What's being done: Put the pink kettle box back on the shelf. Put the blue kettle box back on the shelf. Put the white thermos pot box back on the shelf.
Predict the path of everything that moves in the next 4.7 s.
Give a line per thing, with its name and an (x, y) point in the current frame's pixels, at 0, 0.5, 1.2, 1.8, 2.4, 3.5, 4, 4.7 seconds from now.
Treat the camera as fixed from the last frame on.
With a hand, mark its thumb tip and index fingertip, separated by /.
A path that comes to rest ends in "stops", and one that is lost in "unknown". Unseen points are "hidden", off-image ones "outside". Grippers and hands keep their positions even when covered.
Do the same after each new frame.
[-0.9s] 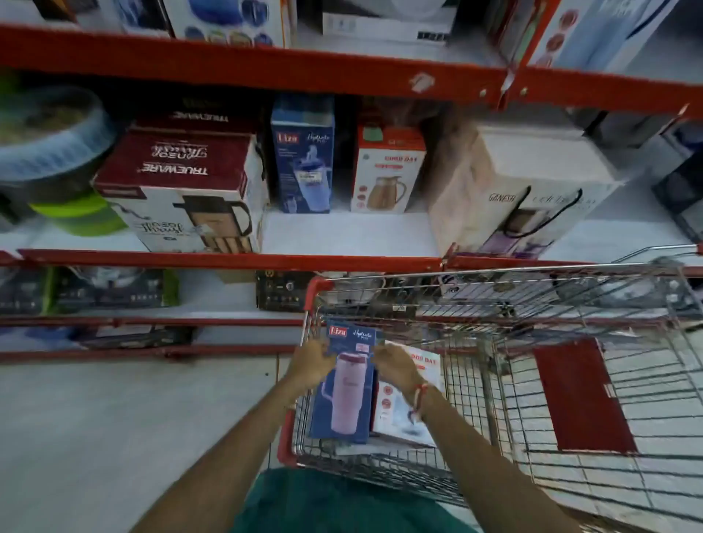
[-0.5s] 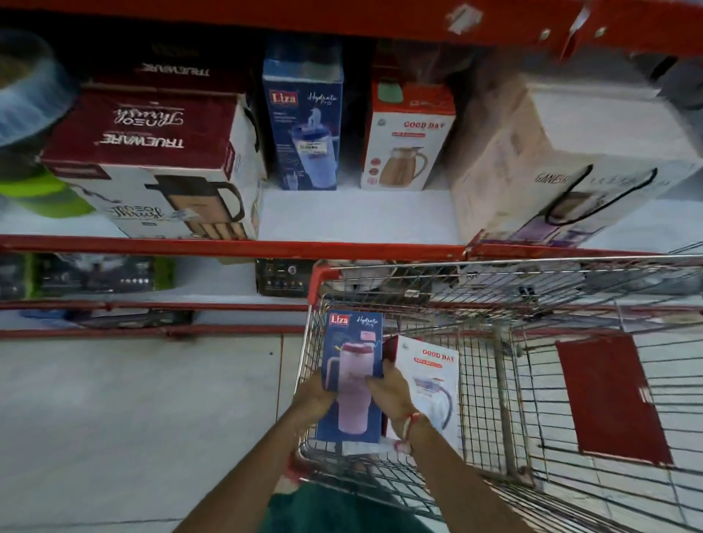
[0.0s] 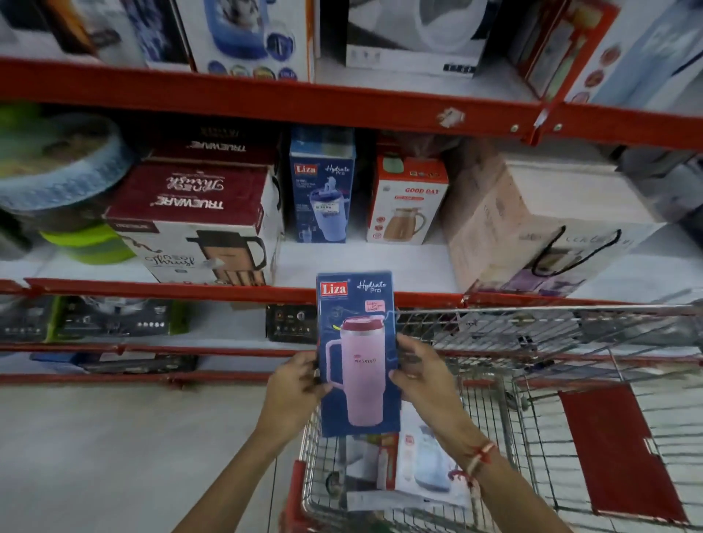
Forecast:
blue Liza box with pink kettle picture: (358, 354) (322, 224) stops
orange and white Good Day box with blue kettle picture: (426, 462) (426, 462) (426, 462) (425, 423) (432, 278) (421, 232) stops
white Rishabh thermos pot box: (371, 475) (371, 475) (371, 475) (371, 475) (371, 475) (371, 475) (402, 425) (439, 353)
left hand: (331, 389)/(327, 361) (295, 259)/(280, 238) (297, 290)/(292, 274) (401, 435)/(400, 421) (391, 312)/(383, 288) (363, 347)/(362, 335) (366, 445)/(356, 442) (353, 366)/(340, 349)
right hand: (390, 371)/(386, 336) (340, 248)/(354, 235) (368, 290)/(373, 279) (436, 437)/(435, 435) (448, 322)/(467, 292) (429, 363)/(432, 345) (423, 443)/(427, 434) (486, 370)/(495, 329)

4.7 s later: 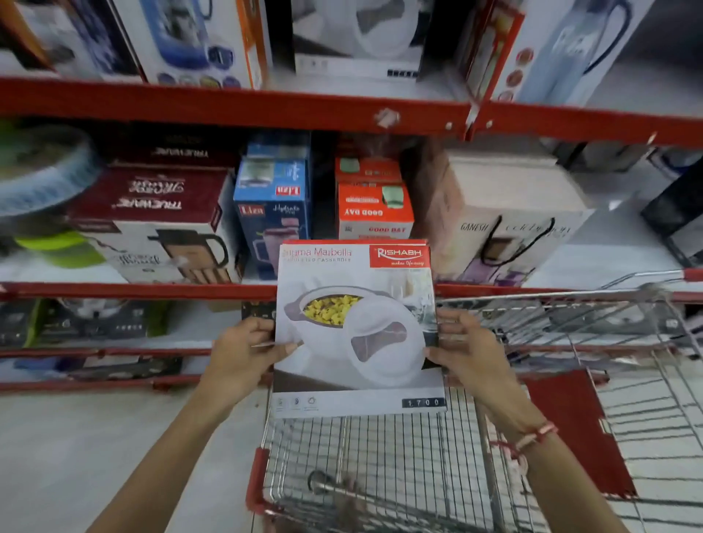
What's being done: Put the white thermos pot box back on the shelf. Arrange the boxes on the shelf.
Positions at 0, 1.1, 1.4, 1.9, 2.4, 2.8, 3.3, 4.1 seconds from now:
blue Liza box with pink kettle picture: (272, 218) (272, 218) (272, 218) (272, 218) (273, 232) stops
orange and white Good Day box with blue kettle picture: (375, 217) (375, 217) (375, 217) (375, 217) (375, 217) (375, 217) (370, 235) (369, 226)
white Rishabh thermos pot box: (356, 327) outside outside stops
left hand: (294, 349)/(284, 334) (294, 22)/outside (282, 47)/(272, 16) (232, 156)/(230, 145) (225, 189)/(247, 198) (291, 277)/(298, 281) (340, 239)/(341, 217) (295, 69)/outside
right hand: (421, 349)/(432, 312) (410, 37)/(454, 8) (410, 58)/(424, 41) (309, 180)/(317, 155) (277, 235)/(304, 179) (348, 213)/(363, 186) (378, 237)/(394, 212) (393, 67)/outside

